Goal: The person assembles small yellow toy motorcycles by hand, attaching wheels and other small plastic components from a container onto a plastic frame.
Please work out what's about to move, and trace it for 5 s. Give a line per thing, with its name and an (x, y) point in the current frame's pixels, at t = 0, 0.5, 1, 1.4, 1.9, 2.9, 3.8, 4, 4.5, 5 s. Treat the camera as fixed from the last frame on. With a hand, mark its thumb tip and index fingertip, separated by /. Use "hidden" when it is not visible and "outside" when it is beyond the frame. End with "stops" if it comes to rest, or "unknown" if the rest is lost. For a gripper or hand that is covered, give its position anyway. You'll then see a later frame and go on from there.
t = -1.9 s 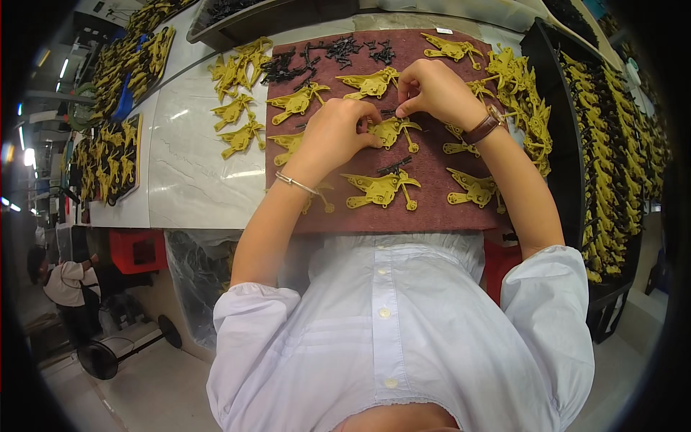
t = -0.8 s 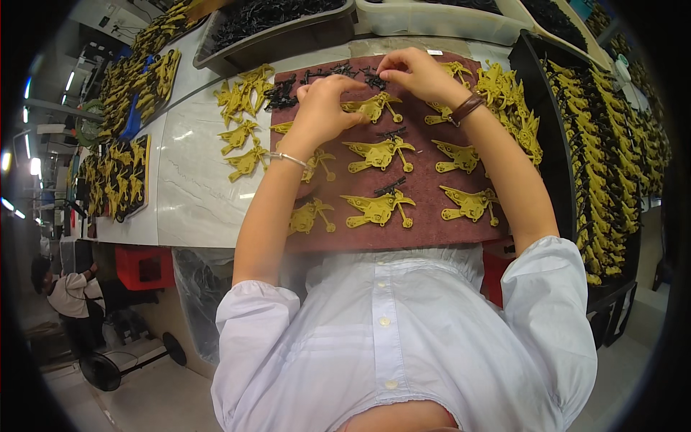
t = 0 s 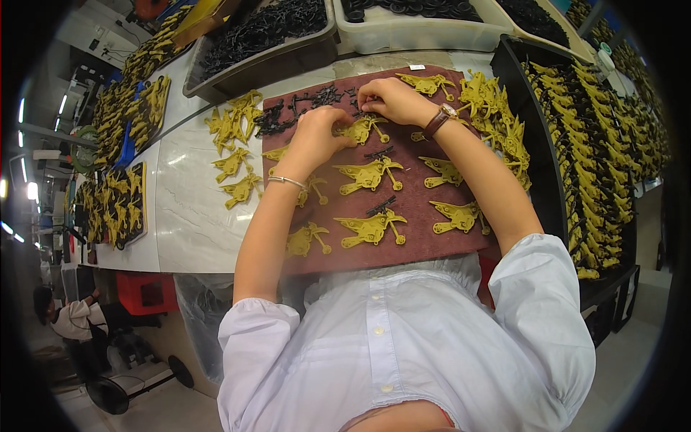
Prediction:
yellow toy motorcycle frame: hidden hidden hidden (472, 86) (482, 63) (471, 66) hidden hidden hidden hidden
black toy handlebar: hidden hidden hidden hidden hidden (274, 110) (354, 70) (408, 75) (450, 81) (429, 69)
left hand: (348, 143)/(347, 125) (349, 144)/(346, 123) (347, 145)/(342, 124) (348, 143)/(344, 124) (350, 143)/(346, 124) (281, 114)/(275, 105) (348, 62)/(355, 55) (408, 74)/(417, 68) (435, 75)/(452, 60) (431, 71)/(432, 65)
right hand: (365, 110)/(365, 106) (366, 114)/(363, 107) (407, 94)/(412, 81) (469, 109)/(466, 96) (484, 80)/(487, 74) (490, 65)/(493, 64) (424, 83)/(392, 89) (431, 73)/(405, 76) (466, 65)/(441, 73) (445, 105)/(435, 88)

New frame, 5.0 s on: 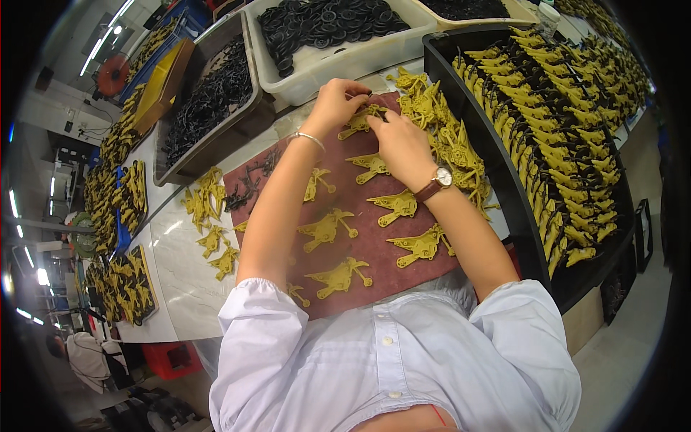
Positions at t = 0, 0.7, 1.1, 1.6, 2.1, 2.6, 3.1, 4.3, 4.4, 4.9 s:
black toy handlebar: hidden hidden (386, 112) (390, 130) (388, 139) (384, 136) (384, 134) (393, 139) (394, 140) (388, 133)
left hand: (365, 101)/(366, 93) (372, 104)/(369, 95) (368, 89)/(365, 81) (383, 130)/(380, 129) (392, 141)/(390, 134) (389, 138)/(385, 133) (385, 140)/(367, 127) (383, 149)/(386, 142) (383, 151)/(386, 143) (383, 140)/(383, 131)
right hand: (385, 133)/(370, 118) (379, 136)/(371, 133) (381, 126)/(379, 98) (404, 149)/(400, 128) (400, 174)/(395, 174) stops

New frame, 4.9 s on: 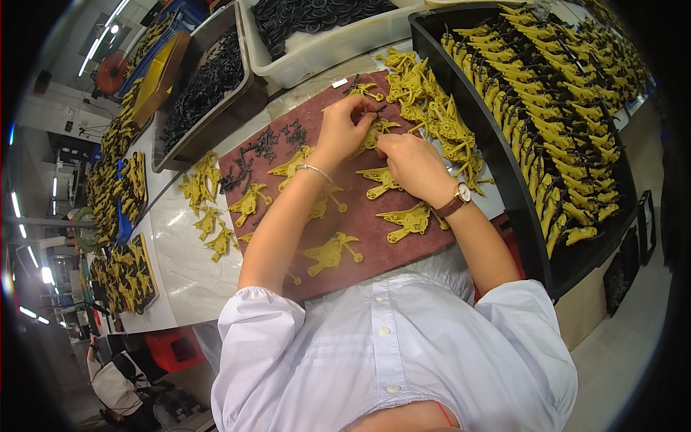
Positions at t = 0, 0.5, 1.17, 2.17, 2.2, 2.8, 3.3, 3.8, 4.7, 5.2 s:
black toy handlebar: hidden hidden hidden hidden hidden hidden (248, 160) (296, 168) (426, 195) (425, 194)
left hand: (373, 117)/(373, 108) (371, 133)/(378, 125) (368, 129)/(375, 119) (398, 158)/(394, 151) (400, 159)/(395, 152) (391, 176)/(398, 161) (253, 165)/(245, 163) (266, 204)/(266, 188) (418, 211)/(421, 201) (424, 223)/(426, 203)
right hand: (394, 154)/(387, 154) (393, 156)/(388, 157) (389, 142)/(384, 140) (406, 203)/(402, 192) (406, 206)/(400, 194) (408, 208)/(401, 195) (409, 198)/(403, 187) (448, 214)/(448, 204) (425, 238)/(431, 217) (432, 237)/(432, 216)

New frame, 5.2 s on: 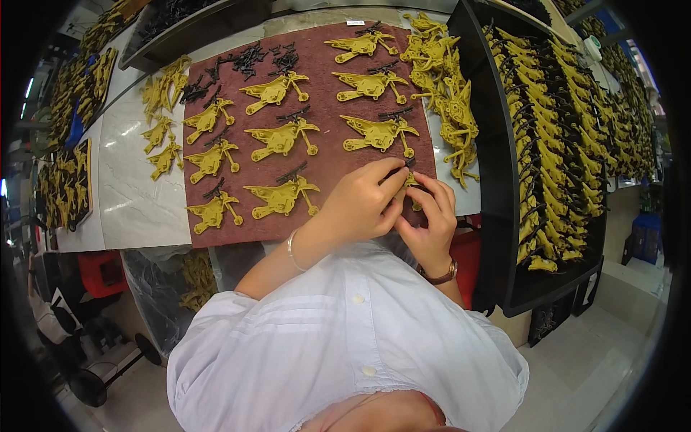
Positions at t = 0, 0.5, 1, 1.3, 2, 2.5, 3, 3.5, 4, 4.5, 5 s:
left hand: (397, 196)/(407, 175) (399, 197)/(408, 177) (398, 205)/(405, 175) (294, 197)/(290, 167) (163, 213)/(162, 202) (165, 210)/(165, 201) (166, 209)/(166, 203) (167, 207)/(169, 200) (170, 203)/(170, 197) (171, 203)/(171, 197) (161, 202)/(156, 192)
right hand: (397, 212)/(407, 191) (400, 211)/(408, 191) (397, 209)/(413, 188) (395, 156)/(424, 130) outside outside (414, 5)/outside outside (401, 2)/(417, 3) (419, 2)/outside outside

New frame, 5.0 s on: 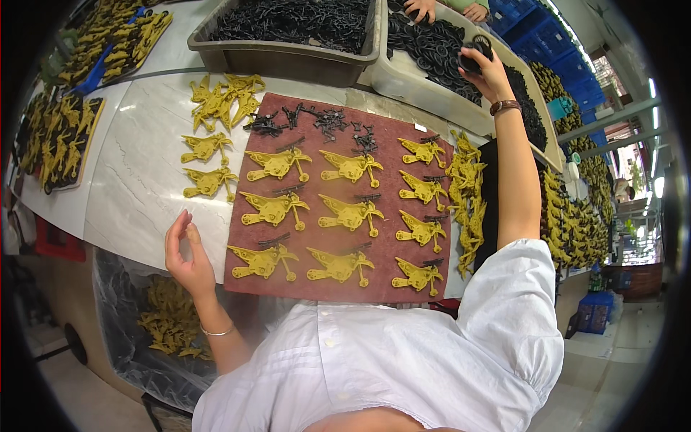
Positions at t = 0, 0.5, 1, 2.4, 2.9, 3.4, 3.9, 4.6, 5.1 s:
bunch of black toy wheels: (474, 56) (301, 167) (344, 147) (359, 201) (367, 225) (364, 235) (326, 244) (342, 245) (329, 258)
black spoked toy wheel: hidden (280, 164) (244, 158) (251, 178) stops
black spoked toy wheel: hidden hidden hidden hidden hidden hidden (299, 256) (236, 272) (237, 276)
left hand: (189, 227)/(184, 214) (286, 181)/(282, 147) (242, 158)/(241, 146) (242, 208)/(238, 200) (243, 214)/(240, 196) (240, 216)/(234, 198) (294, 261)/(291, 247) (230, 274)/(228, 265) (250, 272)/(245, 253)
right hand: (464, 52)/(467, 42) (293, 201)/(277, 160) (329, 144)/(330, 129) (340, 211)/(341, 188) (347, 240)/(350, 205) (341, 251)/(348, 214) (308, 258)/(314, 230) (327, 245)/(326, 230) (314, 273)/(314, 246)

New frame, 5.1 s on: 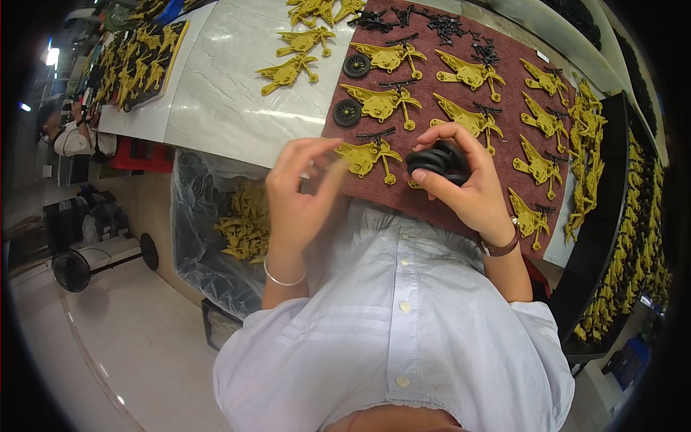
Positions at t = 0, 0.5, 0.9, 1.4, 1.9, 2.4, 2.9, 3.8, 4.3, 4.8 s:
bunch of black toy wheels: (438, 164) (437, 166) (442, 168) (457, 170) (423, 180) (416, 176) (406, 166) (414, 163) (409, 165) (420, 160)
black spoked toy wheel: hidden hidden (406, 165) (379, 156) (362, 167) (364, 164) (307, 144) (351, 156) stops
black spoked toy wheel: hidden hidden (422, 155) (393, 146) (370, 161) (373, 161) (319, 136) (376, 157) (378, 164) (382, 167)
left hand: (341, 166)/(338, 142) (396, 172)/(392, 154) (397, 178)/(389, 163) (366, 161)/(356, 150) (347, 167)/(345, 158) (348, 167)/(346, 156) (293, 145)/(290, 138) (337, 156)/(334, 149) (345, 152)/(341, 146) (344, 153)/(340, 147)
right hand: (418, 178)/(422, 146) (423, 183)/(427, 155) (436, 175)/(426, 149) (440, 164)/(434, 150) (412, 181)/(415, 170) (392, 177)/(397, 162) (396, 170)/(401, 154) (388, 161)/(392, 151) (394, 162)/(404, 158) (402, 156)/(410, 147)

